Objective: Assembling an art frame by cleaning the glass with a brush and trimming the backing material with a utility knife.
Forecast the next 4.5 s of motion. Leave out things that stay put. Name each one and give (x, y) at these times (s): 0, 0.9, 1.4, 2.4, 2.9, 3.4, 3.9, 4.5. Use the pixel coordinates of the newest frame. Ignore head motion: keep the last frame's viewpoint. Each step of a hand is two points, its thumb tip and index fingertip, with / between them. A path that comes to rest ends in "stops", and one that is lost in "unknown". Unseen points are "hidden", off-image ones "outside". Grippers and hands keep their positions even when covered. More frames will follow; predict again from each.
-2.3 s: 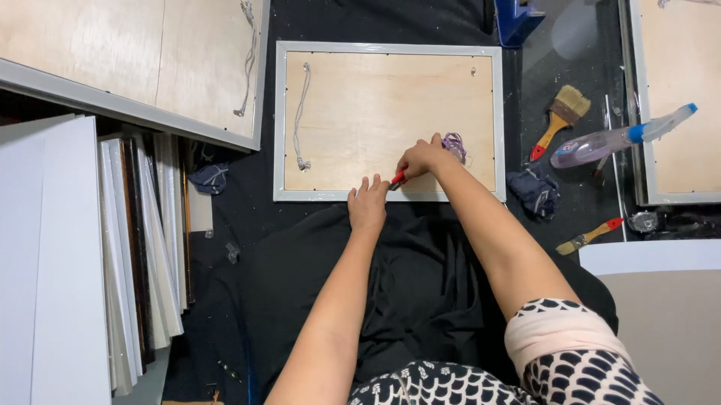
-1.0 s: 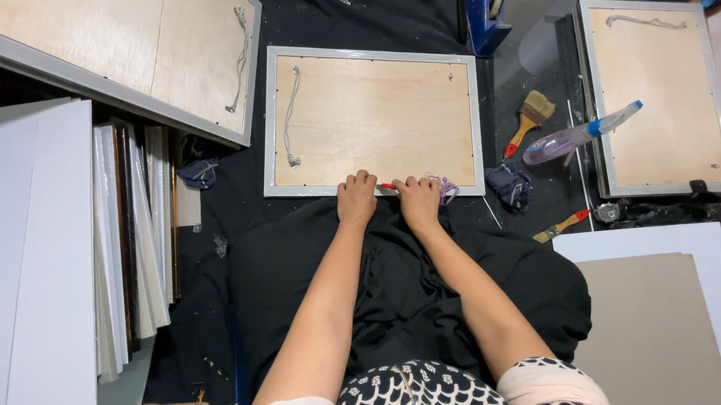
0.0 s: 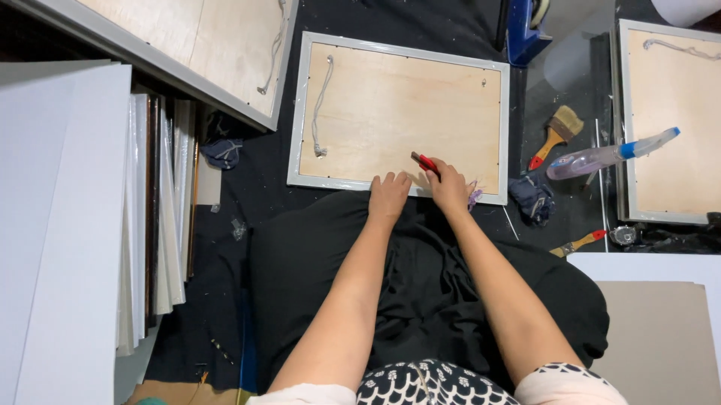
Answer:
red utility knife with purple cord: (428, 165) (350, 170) (344, 167) (328, 174) (335, 178) (324, 158) (319, 155) (319, 154)
left hand: (403, 185)/(406, 183) (325, 191)/(295, 155) (323, 193)/(293, 157) (298, 166)/(286, 151) (321, 189)/(293, 152) (311, 163)/(289, 150) (311, 162)/(295, 150) (312, 163)/(296, 151)
right hand: (429, 170)/(431, 161) (344, 173)/(355, 167) (340, 173)/(347, 163) (336, 172)/(331, 173) (338, 176)/(336, 175) (326, 169)/(328, 153) (320, 163)/(320, 150) (320, 164)/(322, 149)

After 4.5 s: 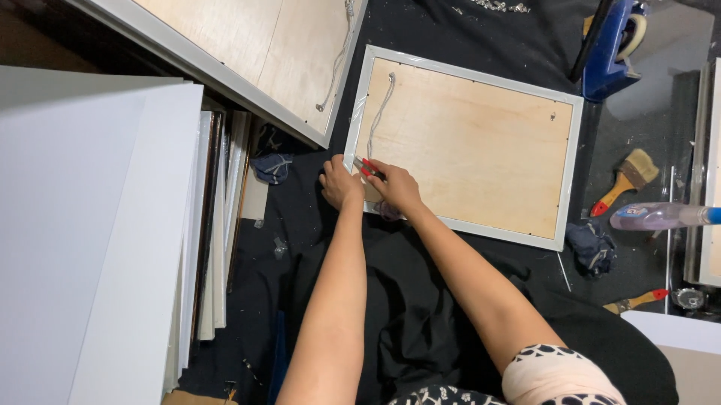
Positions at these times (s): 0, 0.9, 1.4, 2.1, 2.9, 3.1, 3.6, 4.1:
red utility knife with purple cord: (368, 169) (353, 159) (391, 116) (381, 115) (383, 116) (383, 114) (386, 113) (388, 111)
left hand: (357, 175)/(343, 160) (357, 173)/(348, 166) (358, 170)/(347, 168) (340, 166)/(342, 166) (367, 130)/(351, 114) (369, 131)/(353, 115) (373, 131)/(357, 114) (376, 133)/(362, 118)
right hand: (369, 179)/(371, 163) (345, 151)/(350, 153) (395, 122)/(398, 116) (384, 117)/(385, 112) (387, 124)/(387, 119) (384, 123)/(386, 117) (376, 103)/(383, 104) (378, 101)/(385, 101)

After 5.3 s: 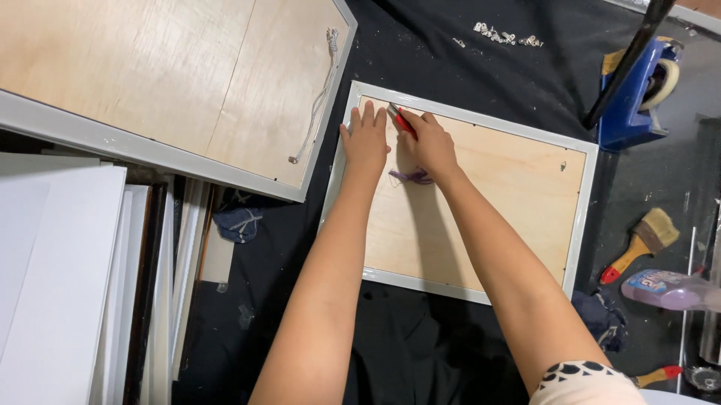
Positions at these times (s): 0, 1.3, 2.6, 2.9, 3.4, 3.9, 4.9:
red utility knife with purple cord: (404, 123) (435, 109) (468, 141) (474, 141) (483, 120) (559, 155) (554, 174)
left hand: (385, 148)/(381, 110) (379, 143)/(376, 103) (429, 215)/(419, 184) stops
right hand: (404, 133)/(404, 115) (438, 119)/(436, 105) (466, 148)/(467, 130) (465, 144)/(469, 132) (487, 123)/(479, 119) (557, 163)/(557, 147) (549, 176)/(551, 160)

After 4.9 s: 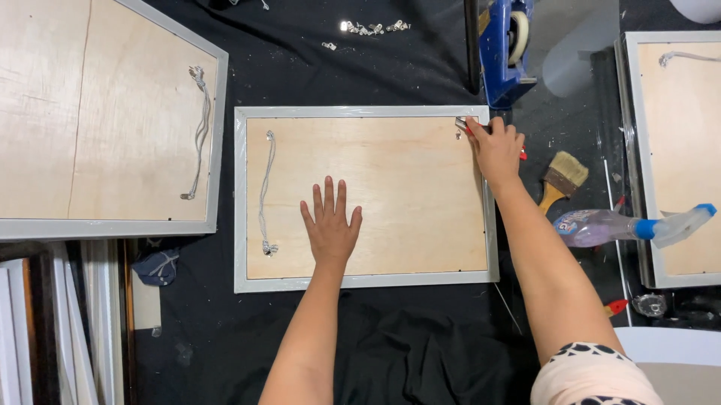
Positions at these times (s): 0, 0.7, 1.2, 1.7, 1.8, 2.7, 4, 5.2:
red utility knife with purple cord: (474, 134) (482, 106) (479, 149) (472, 167) (473, 168) (484, 180) (474, 232) (501, 241)
left hand: (360, 209)/(342, 184) (361, 208)/(343, 183) (361, 204)/(343, 180) (406, 238)/(382, 197) (405, 241)/(382, 196) (405, 237)/(381, 193) (428, 262)/(402, 225) (428, 271)/(404, 223)
right hand: (470, 136)/(467, 121) (485, 105)/(479, 105) (479, 160)/(481, 145) (464, 171)/(478, 164) (466, 170)/(478, 165) (483, 150)/(482, 160) (465, 234)/(481, 226) (502, 222)/(496, 229)

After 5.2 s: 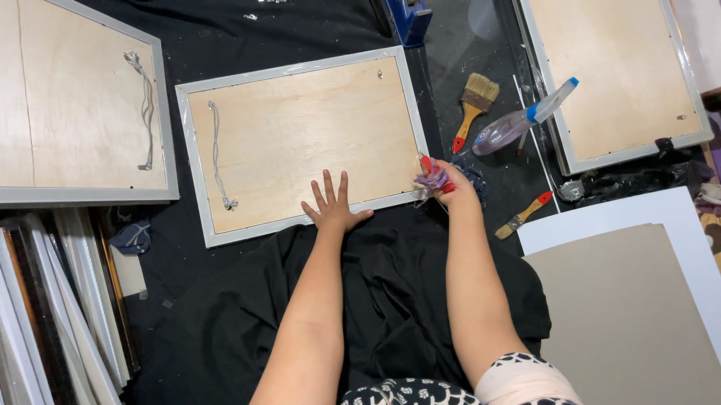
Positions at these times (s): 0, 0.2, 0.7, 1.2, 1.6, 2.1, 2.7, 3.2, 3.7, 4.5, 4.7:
red utility knife with purple cord: (434, 172) (441, 169) (424, 179) (417, 181) (411, 181) (407, 178) (433, 167) (430, 191) (448, 191) (453, 196) (455, 194)
left hand: (371, 210)/(343, 173) (371, 209)/(343, 172) (371, 205)/(341, 172) (380, 213)/(371, 178) (380, 212)/(372, 180) (380, 212)/(372, 182) (384, 209)/(376, 178) (383, 208)/(375, 178) (316, 202)/(319, 188) (325, 229)/(318, 214) (324, 226)/(319, 214)
right hand: (430, 155)/(428, 163) (437, 156)/(433, 162) (428, 190)/(426, 174) (412, 184)/(420, 176) (407, 185)/(412, 177) (402, 186)/(400, 178) (405, 185)/(407, 185) (403, 192)/(406, 193) (450, 167)/(448, 163) (448, 192)/(457, 181) (451, 190)/(460, 181)

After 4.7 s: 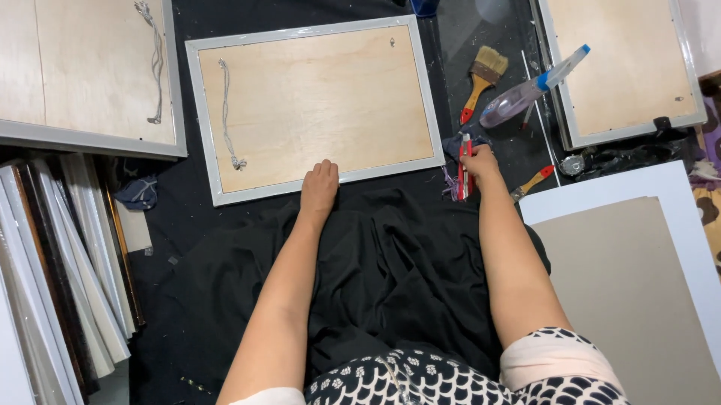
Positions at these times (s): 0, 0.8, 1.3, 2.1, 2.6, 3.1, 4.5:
red utility knife with purple cord: (464, 164) (464, 132) (446, 147) (450, 151) (448, 151) (464, 140) hidden
plywood backing board with hanging cord: (317, 108) (317, 108) (317, 108) (317, 108) (317, 108) (312, 107) (307, 62)
left hand: (336, 185)/(332, 172) (336, 192)/(330, 170) (390, 171)/(394, 150) (409, 164)/(412, 140) (411, 142)/(430, 126) (414, 149)/(434, 127) (251, 170)/(237, 141)
right hand: (461, 159)/(470, 152) (468, 130)/(465, 146) (446, 152)/(452, 152) (459, 148)/(454, 153) (458, 145)/(453, 159) (468, 135)/(479, 129) (408, 106)/(407, 75)

